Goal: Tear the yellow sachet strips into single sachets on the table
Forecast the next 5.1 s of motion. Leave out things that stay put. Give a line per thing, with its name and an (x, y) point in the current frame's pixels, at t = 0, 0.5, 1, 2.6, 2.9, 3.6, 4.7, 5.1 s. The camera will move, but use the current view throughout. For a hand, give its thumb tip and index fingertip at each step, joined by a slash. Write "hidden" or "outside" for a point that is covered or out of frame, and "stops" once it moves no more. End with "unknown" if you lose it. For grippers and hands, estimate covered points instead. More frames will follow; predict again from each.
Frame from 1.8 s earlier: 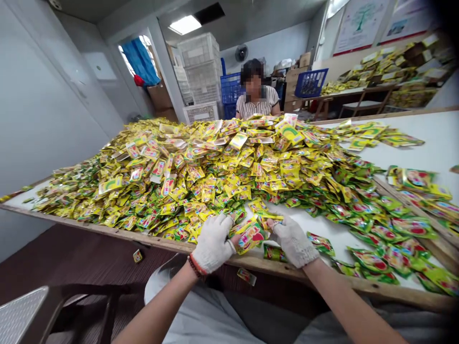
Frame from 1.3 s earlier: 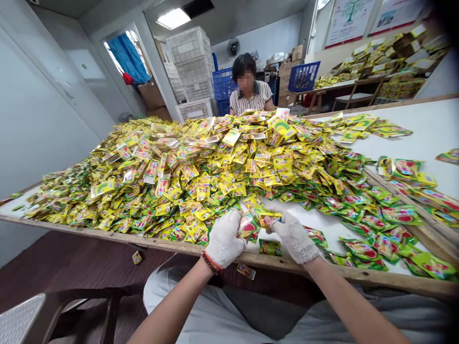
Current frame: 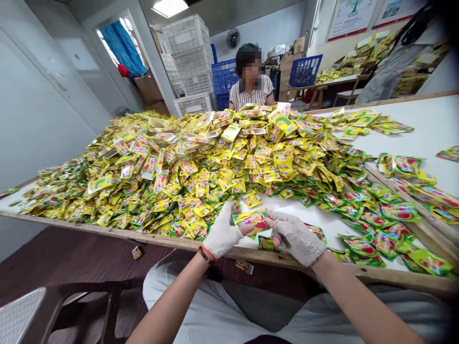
small yellow snack carton: (252, 222) (367, 152) hidden hidden hidden hidden hidden hidden
small yellow snack carton: hidden hidden hidden hidden (221, 211) (259, 228) (270, 229) (266, 218)
bunch of yellow sachets: (252, 200) (252, 200) (249, 199) (260, 214) (265, 218) (285, 225) hidden hidden
left hand: (254, 228)/(242, 208) (227, 201)/(226, 202) (245, 226)/(241, 222) unknown
right hand: (266, 220)/(260, 224) (331, 187)/(321, 187) (249, 200)/(254, 196) (256, 213)/(258, 205) (260, 211)/(260, 209) (276, 212)/(279, 216) (280, 224)/(275, 225) (275, 223)/(275, 224)

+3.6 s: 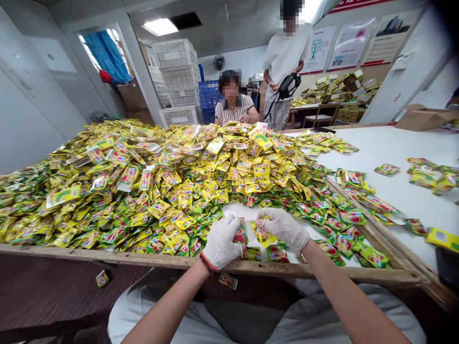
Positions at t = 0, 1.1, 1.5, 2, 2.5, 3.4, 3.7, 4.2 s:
small yellow snack carton: (240, 237) (251, 238) (247, 227) (243, 227) (393, 149) hidden hidden hidden
left hand: (244, 246)/(244, 223) (250, 246)/(250, 222) (250, 238)/(237, 210) (243, 226)/(240, 221) (210, 201)/(210, 196) (241, 216)/(240, 214) (242, 218)/(241, 222) (237, 213)/(234, 218)
right hand: (255, 220)/(258, 224) (259, 232)/(255, 233) (254, 231)/(255, 232) (252, 233)/(256, 239) (279, 200)/(277, 195) (249, 217)/(249, 219) (249, 222)/(244, 219) (245, 223)/(243, 218)

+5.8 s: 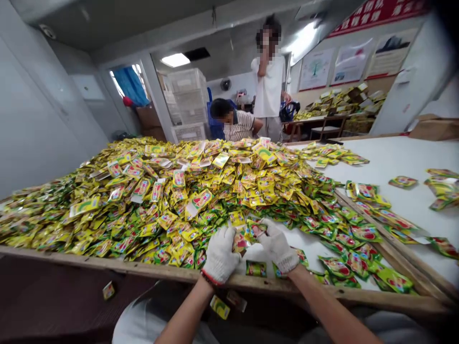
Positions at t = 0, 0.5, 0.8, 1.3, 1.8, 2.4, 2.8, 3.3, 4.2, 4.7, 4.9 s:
small yellow snack carton: (239, 239) (240, 244) (248, 246) (247, 244) (246, 248) (244, 244) (258, 228) hidden hidden (399, 188) (399, 188)
small yellow snack carton: (199, 203) (199, 203) (199, 203) (199, 203) (199, 203) (199, 203) (199, 203) (199, 203) (199, 203) (197, 213) (198, 228)
bunch of green and yellow sachets: hidden hidden hidden hidden hidden hidden hidden (251, 222) (244, 232) (251, 226) (254, 226)
left hand: (240, 250)/(235, 230) (242, 253)/(238, 232) (240, 254)/(241, 233) (239, 256)/(240, 231) (244, 255)/(241, 227) (245, 247)/(237, 233) (245, 228)/(242, 224) (236, 221)/(235, 216) (249, 235)/(244, 229) (200, 205)/(196, 208) (197, 215)/(202, 206)
right hand: (256, 227)/(255, 226) (256, 235)/(253, 232) (254, 238)/(251, 236) (254, 240)/(256, 246) (244, 248)/(248, 255) (246, 246)/(249, 255) (271, 227)/(272, 234) (251, 224)/(252, 221) (247, 234)/(244, 228) (248, 225)/(247, 221) (251, 221)/(253, 222)

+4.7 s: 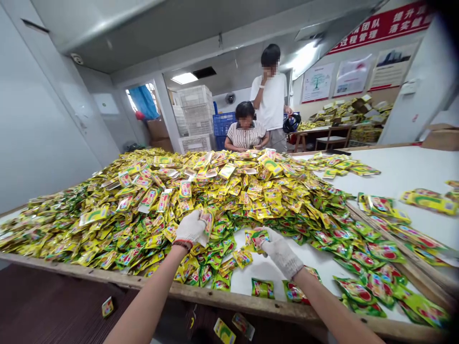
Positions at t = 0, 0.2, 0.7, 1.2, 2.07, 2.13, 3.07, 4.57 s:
small yellow snack carton: (205, 226) (207, 240) (205, 255) (240, 253) (249, 256) (250, 257) (282, 209) hidden
bunch of green and yellow sachets: (259, 239) (262, 240) (259, 244) (269, 243) (259, 250) hidden hidden hidden
left hand: (207, 215)/(202, 218) (203, 226)/(208, 216) (192, 255)/(206, 244) (241, 262)/(237, 245) (247, 266)/(244, 246) (247, 267)/(246, 248) unknown
right hand: (256, 238)/(254, 234) (259, 234)/(260, 235) (256, 237)/(256, 235) (266, 229)/(270, 237) (259, 248)/(256, 249) (259, 251)/(256, 256) (289, 222)/(288, 225) (247, 243)/(245, 242)

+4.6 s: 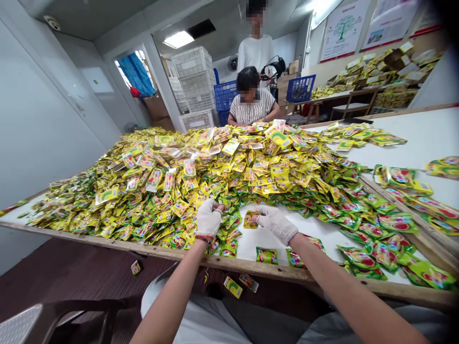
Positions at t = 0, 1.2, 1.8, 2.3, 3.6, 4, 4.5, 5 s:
small yellow snack carton: (189, 167) (185, 165) (238, 226) (252, 229) (248, 223) (246, 225) (247, 220) (248, 236)
left hand: (223, 206)/(221, 210) (207, 169)/(197, 165) (238, 235)/(234, 215) (252, 237)/(247, 221) (247, 235)/(243, 213) (248, 234)/(245, 213) (249, 220)/(243, 214) (257, 240)/(249, 231)
right hand: (251, 217)/(250, 216) (247, 216)/(247, 216) (254, 207)/(257, 214) (255, 210)/(258, 216) (257, 215)/(255, 215) (251, 225)/(249, 228) (256, 218)/(259, 223) (258, 235)/(262, 246)

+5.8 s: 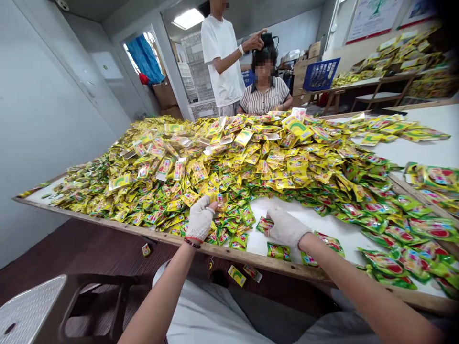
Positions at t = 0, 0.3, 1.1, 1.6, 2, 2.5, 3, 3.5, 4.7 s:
small yellow snack carton: hidden hidden hidden hidden (214, 160) (246, 222) (246, 210) (251, 221) (255, 220)
bunch of green and yellow sachets: (265, 226) (264, 214) (267, 213) (263, 213) (265, 210) (280, 201) (281, 203) (269, 219) hidden
left hand: (219, 202)/(217, 200) (250, 211)/(243, 207) (243, 197)/(239, 194) (212, 171)/(201, 165) (227, 174)/(224, 175) (240, 219)/(258, 208) (242, 218)/(245, 203) (248, 229)/(249, 213) (252, 228)/(252, 210)
right hand: (267, 230)/(269, 222) (266, 217)/(268, 218) (262, 213)/(261, 209) (260, 215)/(258, 215) (263, 210)/(261, 209) (278, 201)/(278, 199) (281, 198)/(280, 193) (269, 218)/(264, 214) (263, 222)/(257, 222)

